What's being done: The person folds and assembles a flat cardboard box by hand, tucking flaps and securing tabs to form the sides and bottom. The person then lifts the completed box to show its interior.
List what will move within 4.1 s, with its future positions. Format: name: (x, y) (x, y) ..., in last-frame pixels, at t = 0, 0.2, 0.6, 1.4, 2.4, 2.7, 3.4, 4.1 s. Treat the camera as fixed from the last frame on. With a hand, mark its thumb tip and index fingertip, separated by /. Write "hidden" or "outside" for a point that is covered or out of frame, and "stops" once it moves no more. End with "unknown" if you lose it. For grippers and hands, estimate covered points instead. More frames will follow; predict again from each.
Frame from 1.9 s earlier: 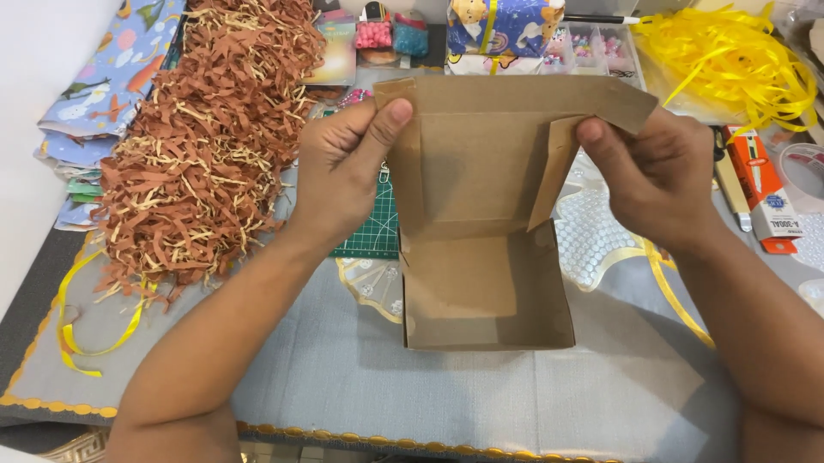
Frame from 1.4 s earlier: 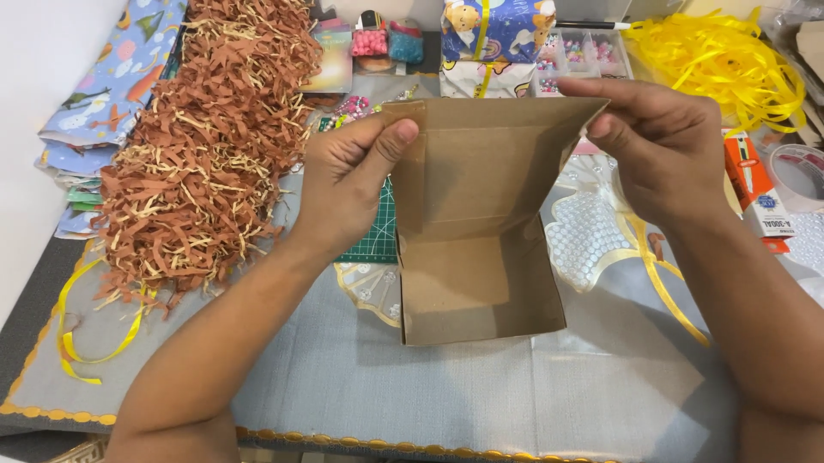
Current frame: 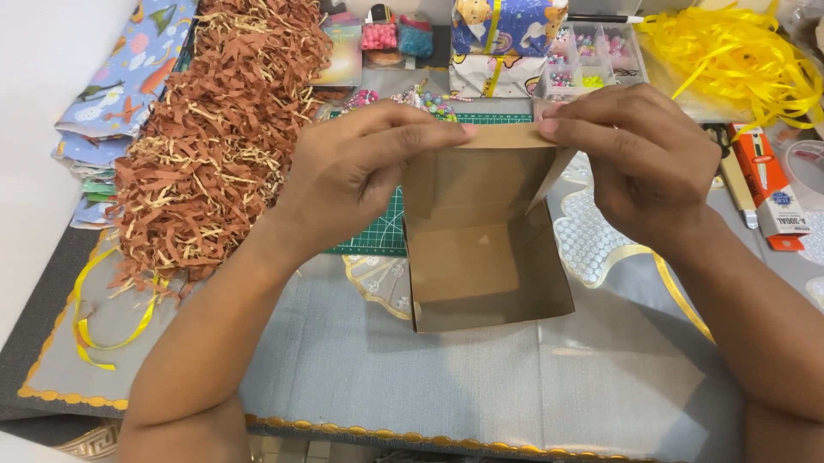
brown cardboard box with hinged lid: (479, 224) (477, 220) (477, 221) (501, 261) (477, 239) (473, 252) (483, 218) (490, 208)
left hand: (384, 140)/(466, 134) (387, 149)/(460, 147) (447, 150)/(426, 120) (496, 216)/(494, 224) (464, 169)/(450, 200) (480, 179)/(469, 217) (434, 145)/(429, 185) (440, 140)/(440, 135)
right hand: (600, 117)/(546, 128) (585, 126)/(536, 138) (590, 145)/(524, 143) (569, 210)/(523, 236) (573, 164)/(540, 187) (539, 194)/(518, 206) (529, 158)/(520, 158) (554, 134)/(549, 152)

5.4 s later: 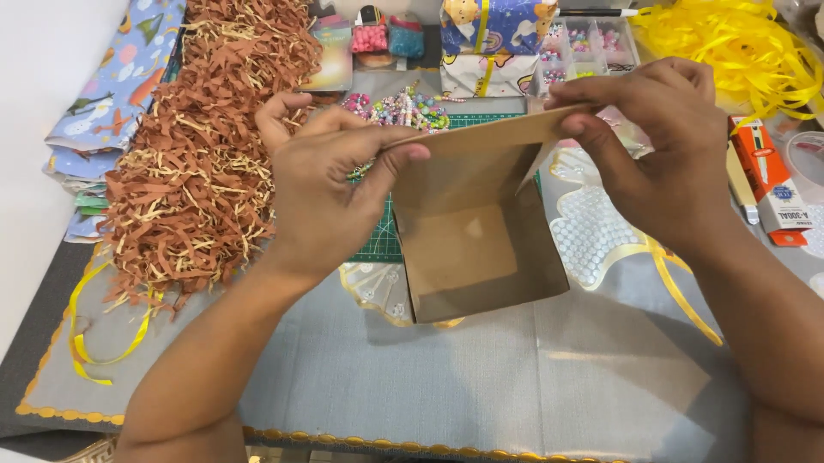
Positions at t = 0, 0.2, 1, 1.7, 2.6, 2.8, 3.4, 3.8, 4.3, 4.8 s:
brown cardboard box with hinged lid: (472, 212) (475, 208) (476, 226) (488, 262) (459, 220) (461, 217) (469, 202) (468, 190) (473, 190) (469, 181)
left hand: (421, 145)/(428, 139) (424, 145)/(427, 131) (429, 158)/(431, 178) (481, 223)/(485, 218) (388, 147)/(380, 167) (404, 154)/(389, 164) (409, 131)/(394, 105) (393, 145)/(369, 45) (392, 134)/(363, 49) (416, 178)/(382, 115)
right hand: (563, 115)/(557, 98) (564, 119)/(572, 116) (543, 154)/(543, 146) (558, 207)/(522, 235) (554, 131)/(551, 125) (560, 126)/(564, 123) (502, 176)/(560, 76) (542, 158)/(562, 73) (532, 128)/(584, 59) (540, 117)/(564, 80)

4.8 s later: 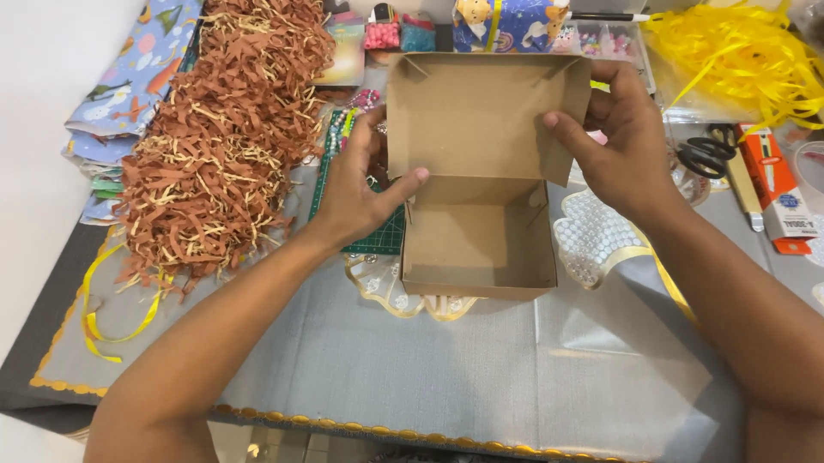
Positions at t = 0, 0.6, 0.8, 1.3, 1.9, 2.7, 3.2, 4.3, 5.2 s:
brown cardboard box with hinged lid: (476, 177) (450, 150) (453, 152) (445, 188) (458, 181) (487, 197) (476, 199) (464, 184) (469, 170)
left hand: (425, 173)/(394, 110) (391, 160)/(379, 133) (398, 166)/(391, 141) (337, 127)/(327, 96) (320, 124)/(340, 126) (391, 224)/(375, 225) (383, 193)/(369, 164) (346, 158)/(337, 132) (433, 250)/(410, 220)
right hand: (549, 117)/(575, 81) (516, 159)/(518, 155) (536, 121)/(549, 112) (513, 163)/(513, 158) (529, 126)/(519, 113) (487, 242)/(483, 245) (489, 259)/(479, 263) (539, 215)/(526, 204) (522, 217)/(530, 217)

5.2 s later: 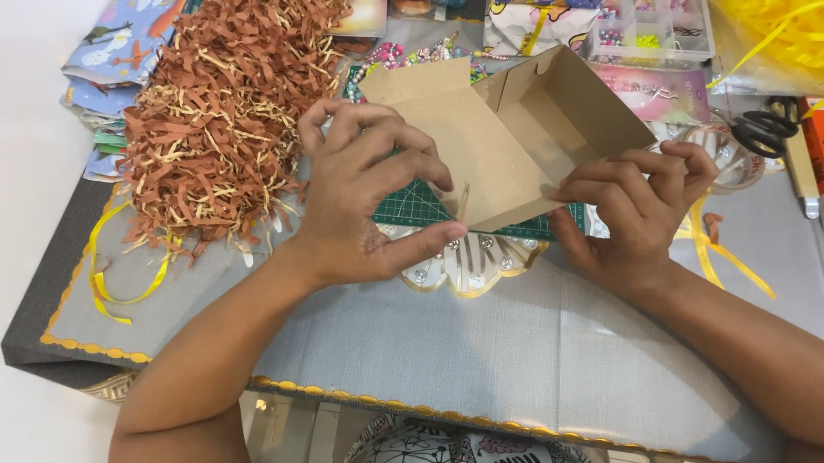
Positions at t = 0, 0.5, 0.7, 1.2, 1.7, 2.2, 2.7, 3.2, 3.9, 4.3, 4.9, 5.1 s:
brown cardboard box with hinged lid: (509, 139) (521, 131) (526, 131) (531, 138) (530, 136) (531, 135) (531, 136) (530, 135) (539, 142) (534, 156) (547, 155) (554, 182)
left hand: (469, 227)/(442, 193) (476, 214)/(470, 216) (485, 228)/(482, 227) (506, 257)/(496, 253) (498, 256)/(493, 250) (500, 255)/(503, 247) (497, 252)/(497, 254) (510, 252)/(488, 249) (426, 158)/(437, 136) (397, 160)/(438, 144) (442, 181)/(445, 190) (489, 257)/(486, 261)
right hand: (561, 193)/(568, 195) (503, 232)/(530, 214) (501, 259)/(516, 245) (520, 259)/(529, 279) (519, 250)/(544, 283) (513, 250)/(521, 263) (507, 262)/(529, 250) (514, 234)/(523, 242) (554, 234)/(517, 244) (556, 239)/(550, 263) (587, 195)/(653, 224) (623, 186)/(677, 211)

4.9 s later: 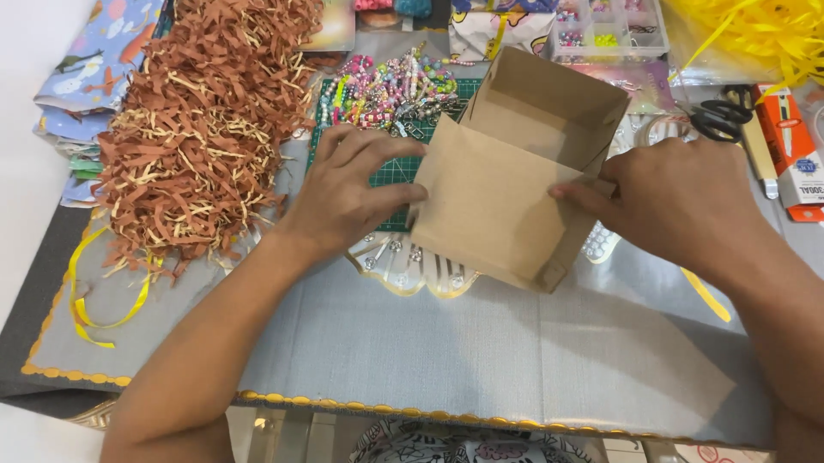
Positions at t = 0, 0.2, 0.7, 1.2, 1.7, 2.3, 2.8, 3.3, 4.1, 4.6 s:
brown cardboard box with hinged lid: (518, 154) (528, 180) (468, 168) (459, 171) (424, 153) (424, 145) (430, 154) (425, 148) (422, 141) (417, 150)
left hand: (417, 186)/(421, 194) (466, 256)/(463, 261) (505, 257)/(507, 266) (557, 255)/(561, 248) (514, 204)/(512, 201) (503, 199)/(502, 206) (519, 218)/(526, 205) (533, 220)/(525, 233) (527, 217)/(530, 215) (526, 235)/(525, 234)
right hand: (560, 190)/(626, 215) (594, 179)/(647, 200) (521, 117)/(536, 119) (487, 92)/(493, 82) (544, 217)/(541, 192) (559, 207)/(561, 205) (537, 219)/(547, 207) (547, 216)/(541, 222) (562, 233)/(557, 249) (554, 243)/(550, 258)

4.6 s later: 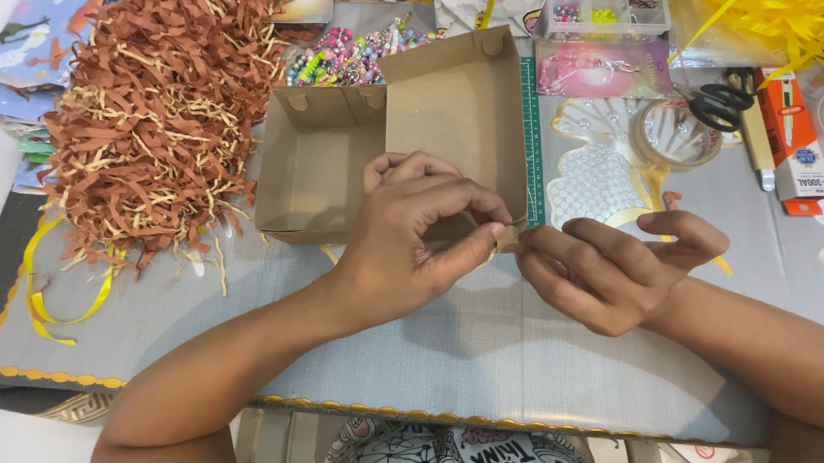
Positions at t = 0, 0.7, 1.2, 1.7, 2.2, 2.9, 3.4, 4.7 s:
brown cardboard box with hinged lid: (388, 138) (388, 141) (389, 144) (389, 145) (383, 144) (384, 150) (387, 154) (465, 148)
left hand: (504, 233)/(503, 231) (495, 231)/(496, 234) (496, 240)/(497, 242) (497, 235)/(505, 239) (502, 238)/(497, 225) (492, 233)/(493, 229) (453, 232)/(473, 248) (316, 65)/(334, 88)
right hand: (534, 241)/(530, 256) (528, 244)/(510, 242) (536, 246)/(514, 248) (528, 235)/(536, 244) (544, 224)/(534, 234) (503, 228)/(519, 221) (484, 246)/(510, 244) (602, 15)/(580, 0)

